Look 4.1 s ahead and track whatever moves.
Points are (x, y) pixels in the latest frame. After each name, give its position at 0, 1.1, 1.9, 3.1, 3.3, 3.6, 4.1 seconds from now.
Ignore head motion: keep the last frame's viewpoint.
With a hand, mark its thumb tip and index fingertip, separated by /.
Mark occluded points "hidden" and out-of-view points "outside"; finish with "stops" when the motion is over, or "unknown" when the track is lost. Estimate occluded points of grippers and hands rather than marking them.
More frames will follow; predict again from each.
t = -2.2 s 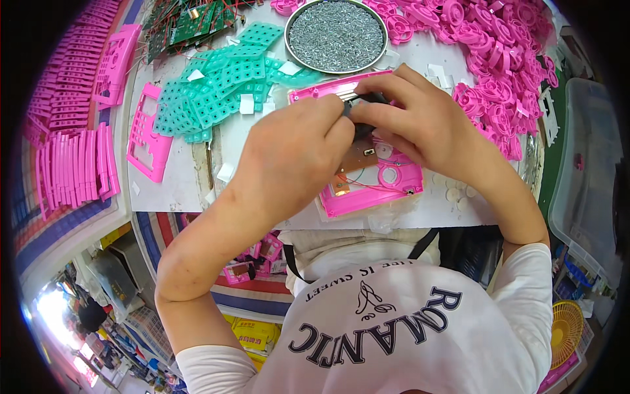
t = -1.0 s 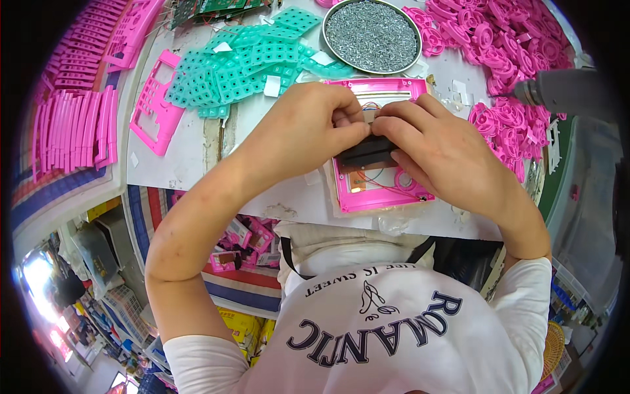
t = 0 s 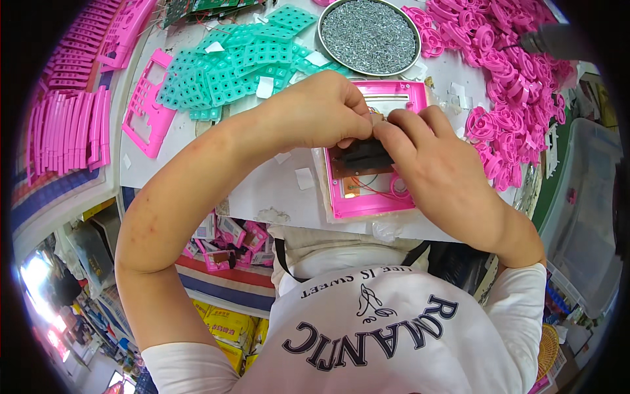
black plastic motor mechanism: (366, 155) (377, 152) (376, 148) (392, 143) stops
gray electric screwdriver: (561, 41) (561, 41) (561, 41) (561, 41) (510, 8) (561, 111) (547, 189)
left hand: (367, 129)/(359, 136) (369, 129)/(363, 132) (372, 129)/(365, 128) (373, 37)/(356, 33) (369, 35)/(358, 31) (383, 115)/(392, 110) (380, 157)/(378, 148)

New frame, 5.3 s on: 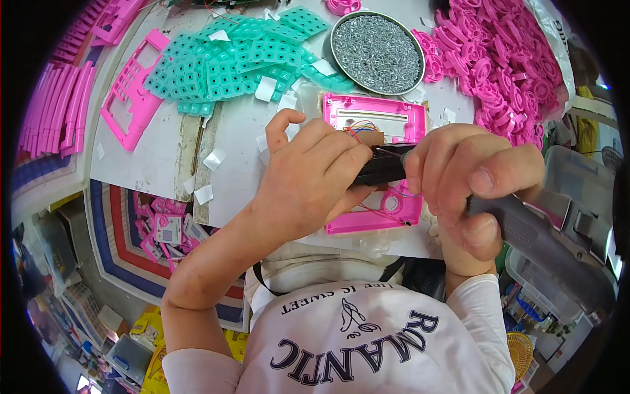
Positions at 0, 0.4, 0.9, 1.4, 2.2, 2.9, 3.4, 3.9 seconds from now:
black plastic motor mechanism: (379, 165) (378, 167) (381, 166) (389, 154) (385, 149) (372, 164) (374, 161) (380, 117)
gray electric screwdriver: (512, 222) (512, 213) (508, 175) (565, 95) stops
left hand: (361, 191)/(371, 156) (361, 188)/(361, 164) (365, 184)/(366, 159) (360, 180)/(352, 144) (358, 182)/(347, 128) (354, 183)/(363, 145) (354, 178)/(363, 108) (336, 163)/(339, 151)
right hand: (473, 260)/(479, 182) (457, 245)/(458, 166) (471, 234)/(440, 104) (404, 170)/(409, 132) (402, 163)/(405, 129) (392, 175)/(392, 146) (397, 173)/(398, 146) (399, 115)/(391, 107)

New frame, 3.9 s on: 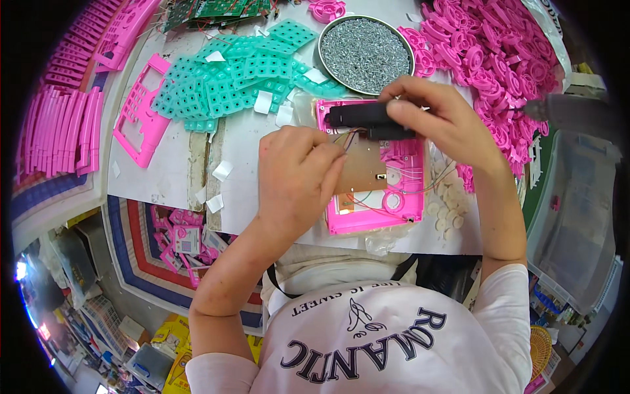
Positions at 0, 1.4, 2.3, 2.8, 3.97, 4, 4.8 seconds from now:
gray electric screwdriver: (576, 112) (576, 112) (576, 112) (576, 112) (576, 112) (576, 112) (539, 73)
left hand: (337, 165)/(338, 154) (362, 52)/(354, 48) (373, 22)/(359, 13) (340, 174)/(340, 155) (335, 148)/(346, 131) (334, 147)/(346, 130) (372, 32)/(363, 32)

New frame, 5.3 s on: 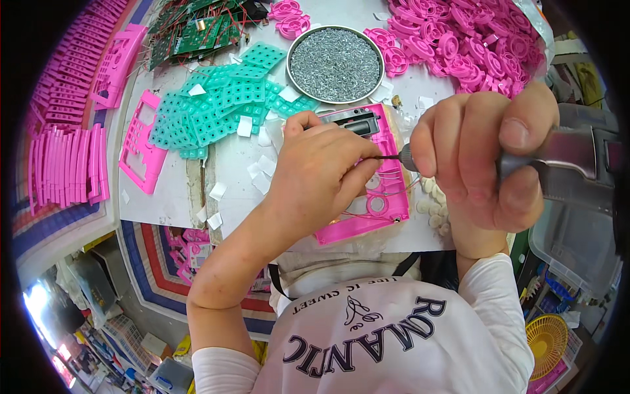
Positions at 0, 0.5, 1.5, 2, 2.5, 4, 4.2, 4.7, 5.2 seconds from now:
gray electric screwdriver: (537, 163) (482, 61) (480, 26) stops
small pink plastic knob: hidden hidden (415, 69) (369, 189) (370, 177) hidden (391, 184) stops
pink toy panel with keypad holes: hidden hidden hidden hidden hidden (318, 161) (302, 155) (315, 154) (316, 158)
white printed faceplate: hidden hidden hidden hidden hidden (332, 205) (299, 199) (286, 188) (292, 195)
left hand: (371, 169)/(371, 159) (350, 145)/(348, 124) (259, 257)/(250, 229) (365, 213)/(358, 194) (336, 245)/(347, 199) (273, 197)/(282, 157) (264, 208)/(253, 162) (314, 220)/(198, 166) (312, 227)/(208, 161)
right hand: (531, 225)/(525, 162) (402, 64)/(401, 53) (433, 75)/(431, 68) (384, 180)/(390, 172) (375, 170)/(371, 153) (375, 164)/(376, 111) (355, 183)/(369, 105) (335, 211)/(333, 156) (338, 219)/(337, 164)

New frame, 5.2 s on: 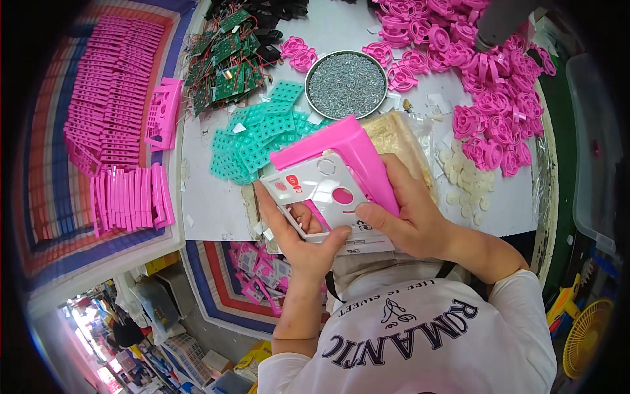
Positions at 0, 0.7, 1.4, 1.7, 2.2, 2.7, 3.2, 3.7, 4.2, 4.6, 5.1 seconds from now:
pink toy panel with keypad holes: (340, 167) (335, 178) (318, 171) (313, 178) (325, 171) (376, 186) (374, 179) (375, 172) (371, 175) stops
white printed faceplate: (325, 200) (321, 212) (312, 193) (314, 196) (325, 185) (361, 211) (376, 207) (359, 146) (356, 150) stops
small white plastic disc: hidden hidden hidden hidden hidden hidden hidden hidden (438, 230) (395, 231) (400, 191)
left hand: (348, 227)/(257, 182) (346, 233)/(259, 187) (279, 203)/(242, 180) (254, 187)/(266, 174) (278, 202)/(299, 201) (312, 192)/(312, 168) (333, 206)/(353, 177) (378, 233)/(384, 200) (415, 251)/(415, 258) (397, 239)/(398, 246) (380, 214)/(378, 189)
right hand: (358, 213)/(356, 170) (360, 237)/(348, 175) (374, 234)/(355, 188) (376, 234)/(360, 187) (384, 225)/(372, 185) (410, 159)/(392, 133) (409, 191)/(395, 146) (462, 197)/(460, 183) (439, 235)/(438, 224) (409, 237)/(398, 223) (406, 191)/(409, 181)

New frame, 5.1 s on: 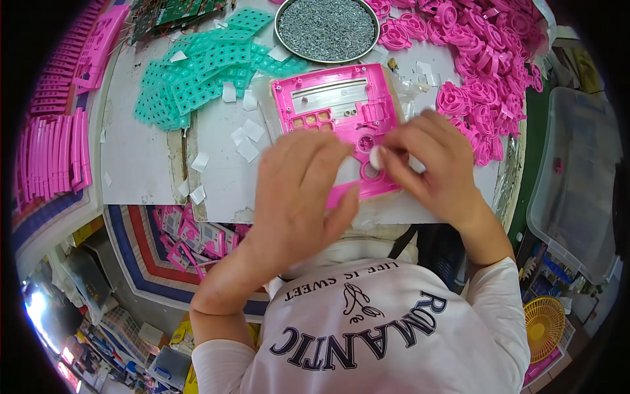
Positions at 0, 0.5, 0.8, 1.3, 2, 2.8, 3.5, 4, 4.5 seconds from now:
gray electric screwdriver: outside outside outside (484, 7) (535, 183) (526, 140) (491, 150) (556, 86) (549, 50)
small white plastic disc: (376, 158) (369, 148) stops
left hand: (346, 183)/(352, 151) (337, 173)/(345, 124) (334, 35)/(328, 32) (339, 32)/(330, 30) (374, 174)/(375, 160) (354, 183)/(365, 152) (355, 180)/(362, 160) (215, 137)/(212, 135) (240, 63)/(229, 46)
right hand: (381, 159)/(389, 149) (372, 137)/(379, 131) (373, 136)/(383, 128) unknown

